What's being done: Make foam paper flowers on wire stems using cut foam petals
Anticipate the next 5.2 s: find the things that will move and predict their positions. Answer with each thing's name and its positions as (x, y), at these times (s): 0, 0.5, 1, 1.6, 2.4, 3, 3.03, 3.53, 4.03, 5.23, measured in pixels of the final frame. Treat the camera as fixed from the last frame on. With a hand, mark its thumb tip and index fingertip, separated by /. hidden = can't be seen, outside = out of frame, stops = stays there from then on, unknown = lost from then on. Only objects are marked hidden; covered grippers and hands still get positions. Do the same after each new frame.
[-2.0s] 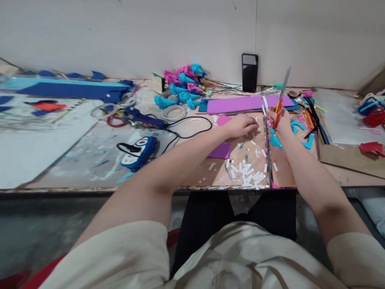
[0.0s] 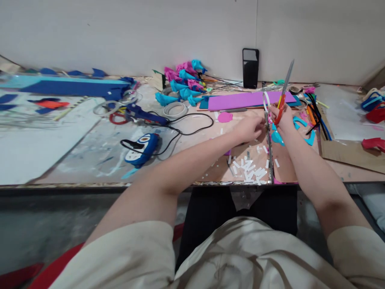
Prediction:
scissors with red and yellow handles: (283, 95) (283, 95) (282, 95) (283, 95) (285, 93) (283, 96) (283, 96) (281, 95) (280, 96) (246, 105)
small purple foam rectangle: (227, 153) (227, 153) (227, 153) (227, 153) (227, 153) (227, 153) (227, 153) (222, 149) (220, 148) (247, 133)
thin white tape roll: (266, 102) (267, 103) (266, 102) (267, 103) (267, 103) (266, 104) (266, 104) (265, 105) (264, 106) (242, 111)
left hand: (260, 129)/(265, 125) (258, 131)/(267, 123) (249, 125)/(255, 119) (257, 142)/(258, 131) (262, 155)/(266, 148) (264, 149)/(268, 138) (264, 151)/(269, 141) (234, 150)/(237, 150) (216, 147)/(223, 140) (238, 138)/(237, 127)
right hand: (266, 104)/(277, 105) (266, 104)/(277, 105) (266, 104)/(277, 105) (267, 105)/(277, 105) (266, 105)/(277, 105) (267, 106)/(276, 106) (267, 106)/(276, 106) (266, 107)/(275, 107) (265, 108)/(275, 107) (244, 119)/(251, 111)

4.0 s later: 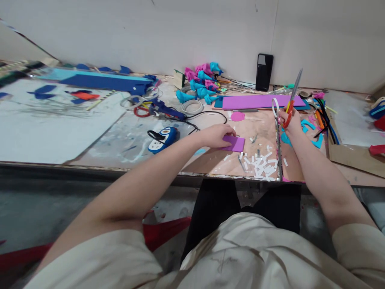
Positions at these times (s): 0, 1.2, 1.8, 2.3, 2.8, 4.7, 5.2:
scissors with red and yellow handles: (291, 100) (255, 105) (237, 110) (241, 111) (244, 110) (264, 103) (268, 98)
small purple foam rectangle: (233, 144) (255, 132) stops
thin white tape roll: (276, 108) (255, 112) (243, 117) (243, 118) (244, 118) (245, 121) (245, 121)
left hand: (228, 144)/(234, 138) (249, 136)/(248, 127) (234, 129)/(233, 122) (232, 126)/(232, 129) (237, 131)/(235, 133) (250, 151)/(259, 148) (256, 135)/(258, 131)
right hand: (276, 110)/(285, 110) (256, 119)/(262, 112) (247, 123)/(249, 118) (248, 121)/(250, 118) (248, 120)/(250, 116) (259, 111)/(262, 111) (260, 107)/(266, 111)

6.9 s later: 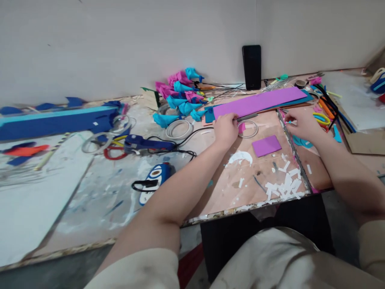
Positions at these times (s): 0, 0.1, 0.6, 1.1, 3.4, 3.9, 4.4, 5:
grey pen: (247, 117) (247, 117) (248, 118) (248, 118) (292, 117) (293, 118) (287, 118) (282, 128)
right hand: (288, 125)/(285, 123) (287, 126)/(284, 125) (284, 128)/(281, 127) (282, 131)/(278, 130) (286, 109)/(289, 116) (285, 108)/(289, 117) (283, 114)/(283, 120) (275, 126)/(276, 131)

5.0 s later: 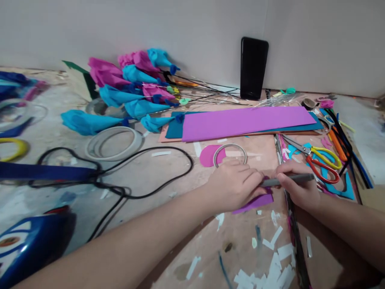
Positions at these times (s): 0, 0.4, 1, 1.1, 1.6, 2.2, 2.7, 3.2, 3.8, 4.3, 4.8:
small purple foam rectangle: (254, 199) (254, 199) (254, 199) (254, 199) (258, 189) (257, 188) (253, 194) (253, 193) (251, 201) (251, 204) (251, 205)
grey pen: (284, 180) (286, 179) (312, 191) (284, 191) (275, 189) (273, 193) (287, 206) (290, 173) (278, 170) stops
left hand: (268, 188)/(258, 180) (265, 182)/(255, 182) (259, 179)/(257, 173) (265, 189)/(263, 178) (273, 199)/(263, 193) (270, 199)/(266, 191) (257, 215)/(253, 192) (238, 210)/(242, 206) (241, 225)/(244, 212) (240, 216)/(245, 208) (236, 213)/(247, 206)
right hand: (274, 176)/(275, 182) (283, 171)/(271, 179) (288, 172)/(288, 184) (275, 176)/(279, 185) (271, 171)/(278, 181) (273, 176)/(274, 185) (278, 185)/(276, 191) (273, 164)/(262, 182) (257, 185)/(260, 180) stops

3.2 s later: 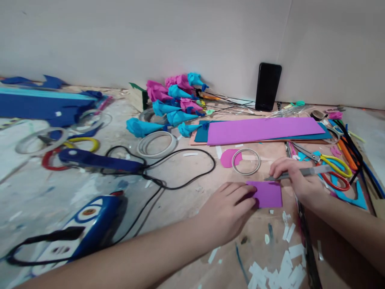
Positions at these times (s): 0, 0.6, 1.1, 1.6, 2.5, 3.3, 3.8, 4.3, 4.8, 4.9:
small purple foam rectangle: (265, 194) (262, 201) stops
grey pen: (299, 173) (288, 173) (288, 173) (287, 174) (285, 176) (283, 177) (288, 174) (283, 178) stops
left hand: (252, 206)/(255, 204) (255, 220)/(257, 210) (253, 213)/(258, 206) (250, 210)/(260, 204) (252, 211)/(262, 204) (252, 210)/(262, 202) (254, 216)/(259, 203) (259, 227)/(259, 203) (251, 213)/(259, 203) (251, 213)/(259, 203)
right hand: (285, 164)/(275, 180) (269, 186)/(272, 181) (271, 187)/(275, 183) (270, 187)/(272, 183) (269, 188)/(271, 185) (266, 189)/(268, 185) (269, 187)/(274, 184) (264, 190)/(269, 186) (268, 191)/(273, 187) (266, 190)/(272, 186)

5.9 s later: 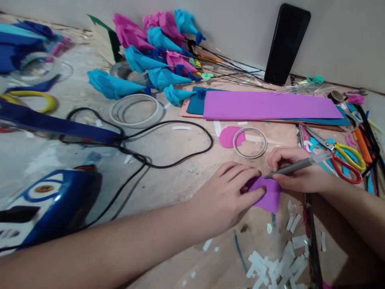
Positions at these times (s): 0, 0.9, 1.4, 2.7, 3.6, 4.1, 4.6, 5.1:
small purple foam rectangle: (263, 193) (263, 193) (264, 193) (265, 192) (266, 197) (269, 199) (270, 180) (268, 179)
grey pen: (297, 166) (294, 167) (299, 165) (302, 164) (308, 162) (309, 170) (304, 166) (296, 171)
left hand: (251, 194)/(264, 190) (251, 194)/(264, 189) (251, 194)/(263, 190) (255, 200)/(262, 190) (256, 200)/(262, 186) (262, 229)/(265, 198) (264, 238)/(265, 187) (264, 243)/(265, 189)
right hand: (271, 180)/(277, 175) (271, 179)/(275, 174) (276, 179)/(279, 175) (275, 177)/(281, 175) (276, 173)/(285, 170) (277, 168)/(283, 170) (271, 170)/(282, 165) (266, 175)/(278, 170)

